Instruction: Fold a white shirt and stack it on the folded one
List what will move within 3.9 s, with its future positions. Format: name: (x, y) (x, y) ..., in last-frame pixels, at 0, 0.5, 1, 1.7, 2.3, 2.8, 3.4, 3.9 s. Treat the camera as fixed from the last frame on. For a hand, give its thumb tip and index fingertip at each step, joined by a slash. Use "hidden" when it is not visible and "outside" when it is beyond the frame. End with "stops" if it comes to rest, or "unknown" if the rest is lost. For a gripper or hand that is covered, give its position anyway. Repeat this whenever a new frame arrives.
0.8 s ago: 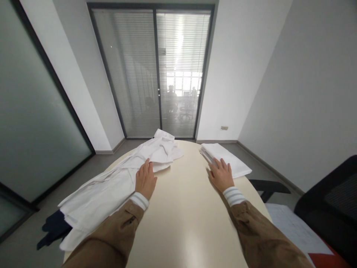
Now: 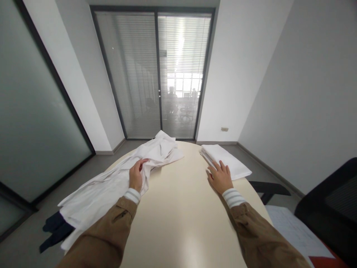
white long-sleeved shirt: (120, 179) (119, 180) (129, 178) (127, 176) (128, 176) (137, 178) (139, 179) (145, 184)
left hand: (141, 163)/(146, 160) (141, 158)/(133, 150) (183, 193)/(191, 186) (149, 159)/(147, 155) (148, 156)/(150, 153) (174, 173)/(178, 174) (169, 168)/(168, 160) (150, 156)/(148, 156)
right hand: (211, 173)/(209, 168) (211, 174)/(208, 168) (192, 183)/(188, 168) (188, 188)/(179, 182) (189, 188)/(179, 181) (189, 188)/(181, 179) (186, 190)/(180, 186) (187, 190)/(179, 183)

